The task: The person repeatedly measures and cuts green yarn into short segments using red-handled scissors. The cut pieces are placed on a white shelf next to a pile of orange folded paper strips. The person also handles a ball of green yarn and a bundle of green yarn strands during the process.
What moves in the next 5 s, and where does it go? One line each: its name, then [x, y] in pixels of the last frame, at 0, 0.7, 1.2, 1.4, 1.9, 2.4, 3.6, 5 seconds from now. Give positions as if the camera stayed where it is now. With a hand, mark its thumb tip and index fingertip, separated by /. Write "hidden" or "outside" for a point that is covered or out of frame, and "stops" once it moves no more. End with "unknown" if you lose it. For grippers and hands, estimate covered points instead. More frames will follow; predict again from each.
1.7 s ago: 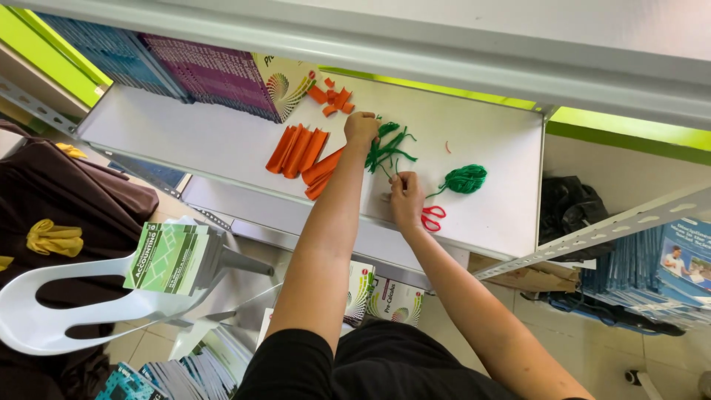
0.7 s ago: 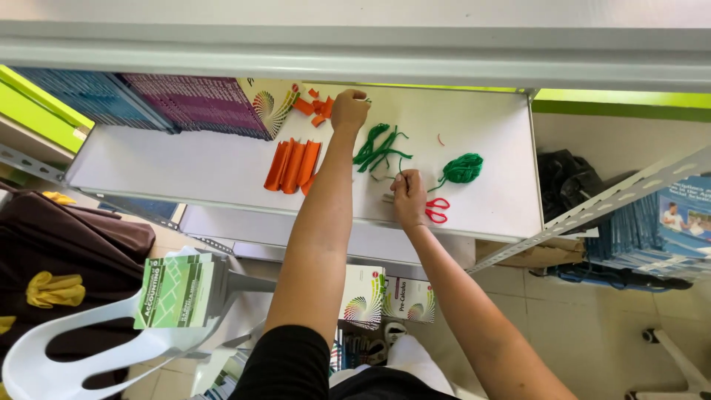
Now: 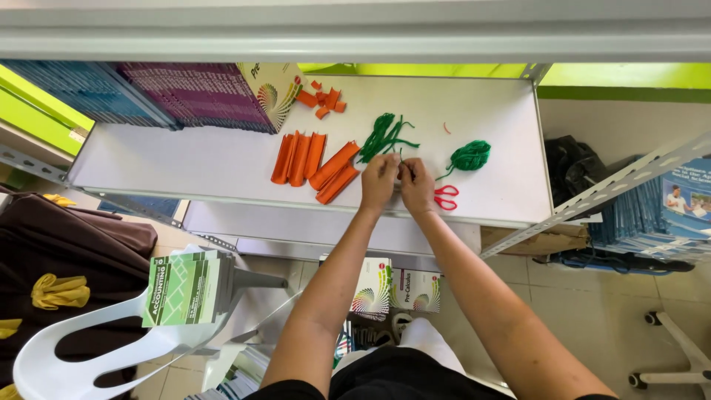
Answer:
red-handled scissors: [435, 197] [435, 197] [435, 197] [411, 199] [422, 188] [416, 197] [428, 214] [411, 221]
short green yarn strand: [400, 160] [390, 169] [384, 175] [384, 178] [379, 177] [384, 183] [383, 189] [388, 197]
left hand: [396, 153]/[397, 163] [380, 163]/[384, 161] [379, 165]/[384, 165] [379, 168]/[383, 166] [374, 168]/[379, 166] [384, 179]/[385, 178] [381, 185]/[384, 185] [385, 202]/[382, 199]
right hand: [403, 165]/[404, 166] [398, 171]/[398, 165] [412, 185]/[405, 182] [403, 183]/[403, 181] [412, 189]/[414, 181] [410, 192]/[410, 186] [422, 215]/[417, 206] [399, 200]/[402, 197]

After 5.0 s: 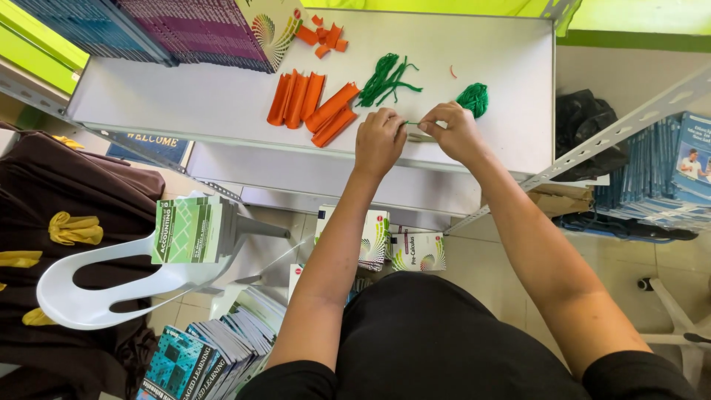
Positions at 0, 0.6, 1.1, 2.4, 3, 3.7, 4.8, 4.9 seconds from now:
ball of green yarn: [473, 100] [473, 100] [473, 100] [473, 100] [473, 100] [466, 111] stops
short green yarn strand: [409, 122] [410, 123] [400, 127] [408, 133] [408, 120] [381, 126] [406, 126] [408, 125]
left hand: [406, 128]/[403, 124] [405, 124]/[404, 122] [404, 122]/[401, 118] [412, 122]/[413, 123] [394, 105]/[397, 107] [340, 122]/[346, 121] [404, 126]/[407, 130] [404, 127]/[406, 129]
right hand: [420, 126]/[423, 124] [419, 132]/[416, 116] [421, 120]/[422, 121] [415, 120]/[414, 127] [411, 118]/[409, 123] [418, 125]/[418, 127] [426, 126]/[428, 118] [448, 133]/[452, 126]

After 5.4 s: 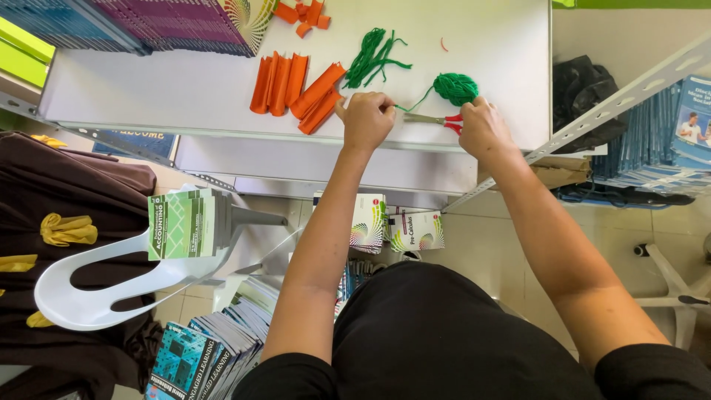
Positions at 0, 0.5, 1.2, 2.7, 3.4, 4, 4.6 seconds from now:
red-handled scissors: [447, 121] [443, 132] [399, 138] [457, 99] [462, 97] [440, 128] [413, 129]
short green yarn strand: [396, 107] [391, 106] [380, 118] [381, 98] [412, 105] [375, 103] [378, 105]
left hand: [390, 107]/[392, 110] [387, 108]/[388, 111] [380, 110]/[382, 111] [380, 67]/[384, 68] [422, 96]/[414, 96] [352, 94]/[353, 92] [364, 97]/[366, 95]
right hand: [471, 131]/[465, 121] [454, 144]/[452, 134] [408, 143]/[400, 147] [451, 116]/[450, 107] [450, 116]/[449, 106] [456, 140]/[443, 129] [391, 118]/[391, 117]

